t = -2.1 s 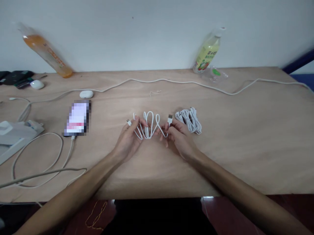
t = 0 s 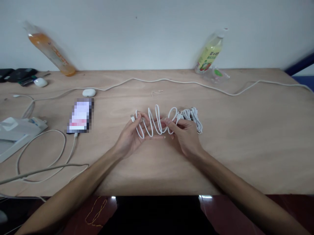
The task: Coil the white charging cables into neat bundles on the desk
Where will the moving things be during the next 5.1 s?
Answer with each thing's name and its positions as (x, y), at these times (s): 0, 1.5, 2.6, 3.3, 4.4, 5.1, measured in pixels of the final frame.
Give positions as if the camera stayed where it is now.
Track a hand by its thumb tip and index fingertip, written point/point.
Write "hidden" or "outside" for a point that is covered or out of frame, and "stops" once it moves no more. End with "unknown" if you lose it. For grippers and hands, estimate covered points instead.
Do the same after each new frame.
white USB charging cable: (155, 123) (160, 123) (159, 132) (163, 125) (159, 125) (154, 128)
left hand: (145, 113)/(147, 121) (156, 124)/(165, 130) (166, 138)/(166, 149) (166, 137)/(170, 145) (159, 130)/(161, 110) (159, 126)/(161, 124)
right hand: (162, 119)/(161, 127) (165, 116)/(162, 122) (161, 128)/(158, 143) (171, 117)/(164, 127) (163, 118)/(157, 121) (156, 125)/(161, 139)

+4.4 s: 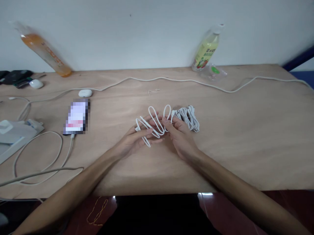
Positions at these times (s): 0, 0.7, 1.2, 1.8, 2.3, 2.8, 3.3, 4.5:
white USB charging cable: (155, 124) (151, 128) (149, 128) (147, 129) (151, 132) (153, 127) (151, 128) (151, 124)
left hand: (155, 130)/(158, 110) (155, 125)/(158, 124) (157, 126)/(155, 126) (158, 128)/(155, 126) (161, 135)/(158, 128) (155, 127)/(163, 126) (154, 122)/(163, 115) (148, 120)/(158, 116)
right hand: (159, 118)/(153, 120) (151, 125)/(157, 139) (151, 126)/(159, 141) (148, 129)/(152, 141) (147, 130)/(150, 141) (150, 127)/(151, 135) (147, 132)/(147, 139) (150, 128)/(153, 139)

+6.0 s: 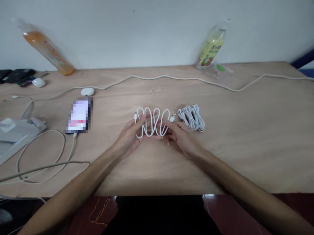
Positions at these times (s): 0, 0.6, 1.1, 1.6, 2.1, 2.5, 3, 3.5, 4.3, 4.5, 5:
left hand: (146, 116)/(156, 111) (145, 116)/(156, 110) (157, 129)/(160, 112) (154, 123)/(160, 109) (152, 122)/(157, 107) (152, 122)/(156, 109) (152, 123)/(157, 109) (152, 125)/(159, 112) (149, 124)/(159, 111) (148, 124)/(159, 111) (146, 123)/(156, 109)
right hand: (161, 121)/(160, 131) (161, 122)/(160, 131) (161, 121)/(161, 131) (164, 119)/(160, 130) stops

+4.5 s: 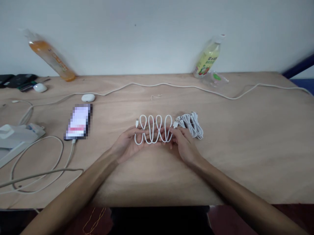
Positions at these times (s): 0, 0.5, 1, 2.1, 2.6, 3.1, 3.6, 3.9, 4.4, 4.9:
left hand: (148, 131)/(158, 118) (145, 130)/(156, 116) (144, 128)/(155, 115) (141, 126)/(152, 111) (136, 120)/(153, 112) (132, 112)/(152, 113) (143, 120)/(148, 112) (144, 118)/(143, 107) (150, 122)/(158, 124) (153, 125)/(160, 121)
right hand: (166, 127)/(160, 135) (165, 127)/(161, 136) (165, 128)/(162, 136) (164, 131)/(161, 136) (163, 132)/(163, 117) (165, 129)/(166, 114) (164, 127)/(160, 123) (163, 126)/(157, 126) (160, 130)/(155, 125) (163, 124)/(156, 126)

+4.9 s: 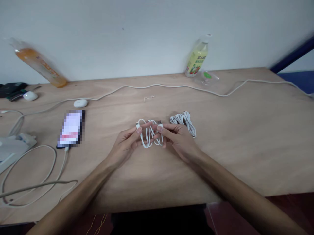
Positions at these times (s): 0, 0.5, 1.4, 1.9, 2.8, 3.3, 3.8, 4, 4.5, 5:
white USB charging cable: (150, 133) (150, 134) (147, 133) (146, 138) (146, 139) (146, 140) (146, 140) (147, 139) (146, 138) (143, 142)
left hand: (145, 128)/(153, 123) (146, 128)/(154, 124) (141, 125)/(144, 131) (150, 134)/(147, 139) (154, 139)/(146, 141) (155, 140)/(147, 142) (154, 139)/(147, 141) (152, 136)/(147, 140) (143, 131)/(141, 129) (148, 131)/(154, 137)
right hand: (155, 127)/(149, 129) (155, 127)/(150, 129) (157, 129)/(150, 126) (149, 136)/(158, 140) (149, 135)/(157, 139) (149, 135)/(157, 138) (147, 136)/(157, 139) (150, 132)/(151, 136) (154, 131)/(148, 128) (151, 138)/(147, 134)

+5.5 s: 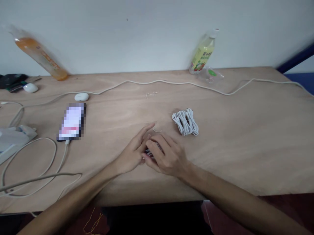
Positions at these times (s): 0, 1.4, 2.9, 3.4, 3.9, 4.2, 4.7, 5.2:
white USB charging cable: (151, 149) (161, 148) (157, 150) (144, 123) (144, 122) (146, 123) (143, 122) (151, 127)
left hand: (154, 141)/(156, 125) (156, 143)/(154, 156) (163, 145)/(158, 161) (147, 124)/(140, 138) (147, 122)/(143, 135) (149, 124)/(150, 134) (146, 121)/(147, 132) (153, 131)/(153, 139)
right hand: (143, 152)/(143, 147) (156, 139)/(158, 147) (161, 137)/(159, 147) (163, 129)/(156, 121) (157, 129)/(157, 133) (159, 130)/(158, 132) (154, 128)/(154, 132) (154, 132)/(151, 134)

